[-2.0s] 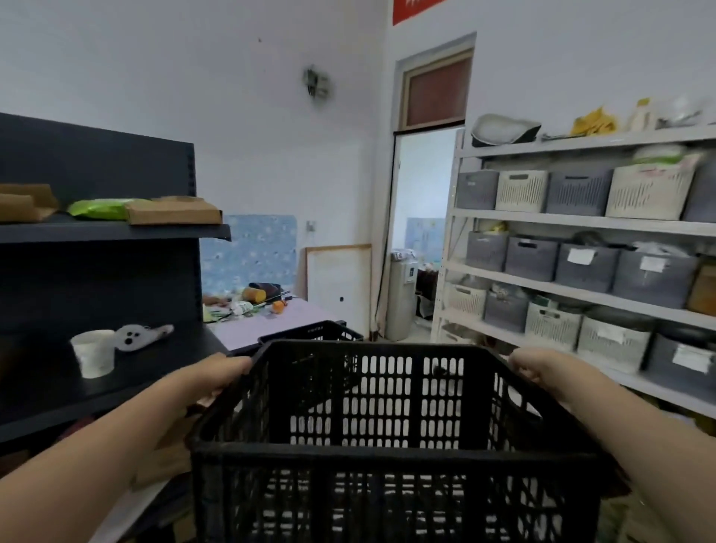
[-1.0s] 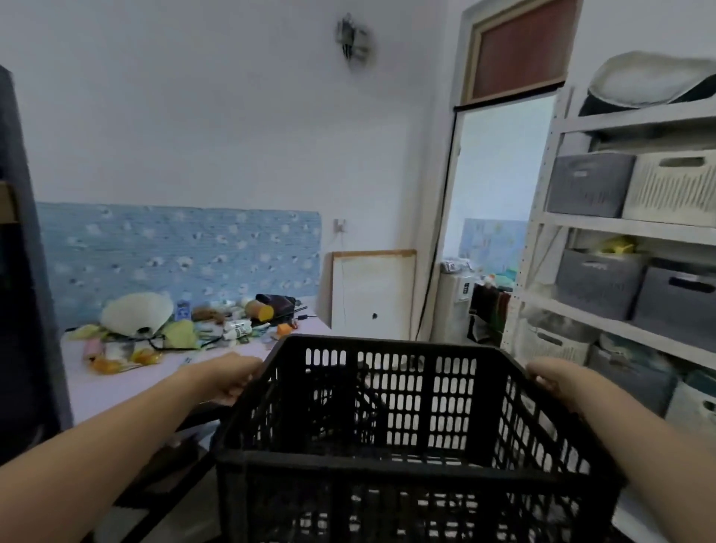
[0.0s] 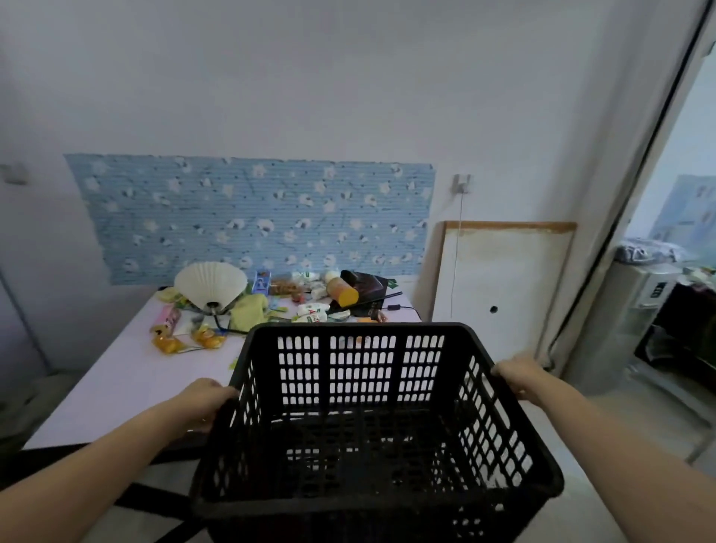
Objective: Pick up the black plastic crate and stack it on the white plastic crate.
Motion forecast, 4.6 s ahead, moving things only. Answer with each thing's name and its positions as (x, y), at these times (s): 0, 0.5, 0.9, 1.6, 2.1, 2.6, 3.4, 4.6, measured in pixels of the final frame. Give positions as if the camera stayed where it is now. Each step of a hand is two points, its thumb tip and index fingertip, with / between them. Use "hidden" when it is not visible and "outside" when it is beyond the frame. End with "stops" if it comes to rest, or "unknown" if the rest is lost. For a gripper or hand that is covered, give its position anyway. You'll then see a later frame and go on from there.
black plastic crate: (369, 448) (389, 434) (391, 445) (388, 467) (382, 475) (380, 502) (389, 501) (384, 512)
black plastic crate: outside outside outside outside outside outside outside (364, 525)
left hand: (234, 395)/(227, 408) (244, 402)/(242, 411) (223, 411)/(244, 443) outside outside outside outside outside
right hand: (499, 379)/(502, 380) (487, 369)/(489, 373) (503, 365)/(485, 392) (516, 529)/(504, 520) outside/(501, 534) outside/(494, 540) (484, 529)/(488, 529) outside

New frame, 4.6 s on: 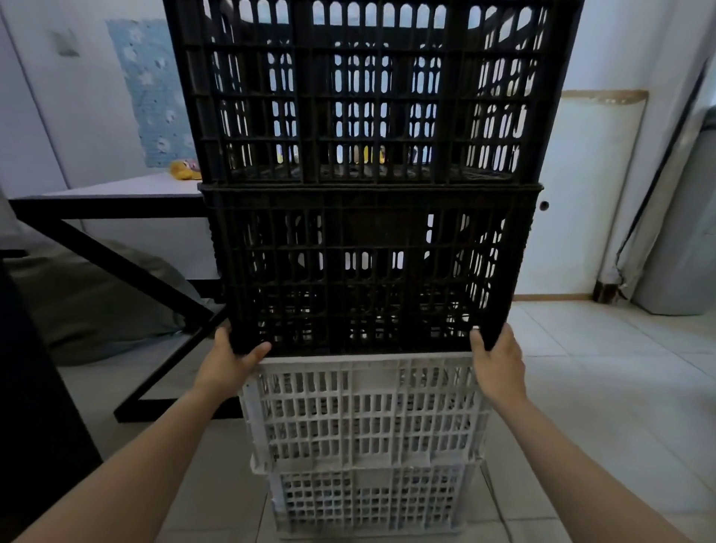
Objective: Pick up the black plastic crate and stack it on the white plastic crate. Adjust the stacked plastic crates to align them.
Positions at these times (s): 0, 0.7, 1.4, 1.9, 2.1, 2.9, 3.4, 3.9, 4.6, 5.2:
black plastic crate: (367, 271) (372, 273) (374, 272) (371, 268) (369, 268) (374, 265) (360, 327) stops
left hand: (268, 344)/(236, 330) (272, 347)/(245, 335) (270, 352)/(242, 337) (260, 343)/(251, 331) (259, 345)/(249, 331) (263, 346)/(250, 336) (258, 343)/(242, 331) (261, 475)/(240, 475) (265, 468)/(246, 457) (255, 462)/(252, 457)
right hand: (472, 329)/(489, 324) (485, 338)/(496, 334) (484, 336)/(500, 334) (474, 337)/(494, 341) (475, 330)/(495, 338) (480, 331)/(494, 336) (471, 355)/(509, 341) (473, 460)/(479, 457) (457, 455)/(477, 448) (456, 461)/(476, 454)

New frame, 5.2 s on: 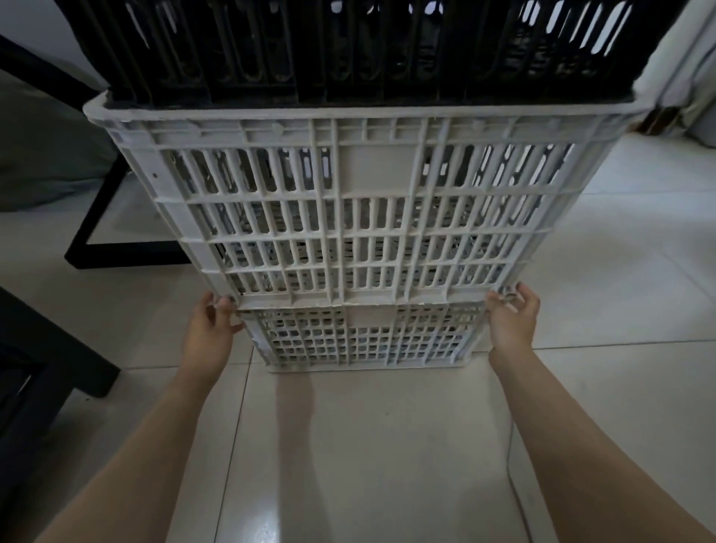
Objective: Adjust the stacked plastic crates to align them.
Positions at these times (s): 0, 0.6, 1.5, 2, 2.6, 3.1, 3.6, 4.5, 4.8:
left hand: (228, 294)/(226, 290) (221, 288)/(237, 290) (221, 309)/(229, 316) (220, 303)/(218, 299) (237, 310)/(227, 288) (233, 311)/(217, 289) (235, 311)/(222, 290) (212, 312)/(223, 300) (218, 311)/(228, 291)
right hand: (490, 290)/(515, 282) (510, 280)/(520, 283) (509, 298)/(520, 301) (506, 290)/(520, 299) (517, 296)/(525, 289) (514, 301)/(508, 300) (518, 299)/(527, 291) (541, 313)/(534, 293) (541, 316)/(532, 292)

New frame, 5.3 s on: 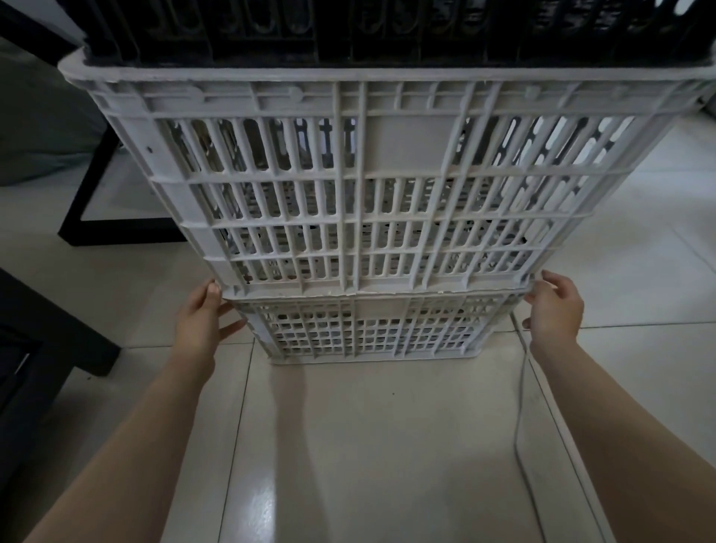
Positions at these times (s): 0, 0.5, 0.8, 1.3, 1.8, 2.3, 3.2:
white plastic crate: (386, 193) (385, 194) (381, 194) (386, 195) (380, 187) (381, 175) (383, 179)
left hand: (217, 283)/(228, 274) (225, 282)/(229, 274) (219, 286)/(224, 279) (286, 289)/(246, 281) (283, 291)/(239, 282) (288, 281)/(240, 273) (290, 283)/(241, 273)
right hand: (541, 285)/(538, 273) (539, 283)/(539, 272) (537, 282)/(540, 266) (488, 273)/(524, 271) (460, 291)/(539, 272) (463, 278)/(538, 259) (460, 278)/(535, 259)

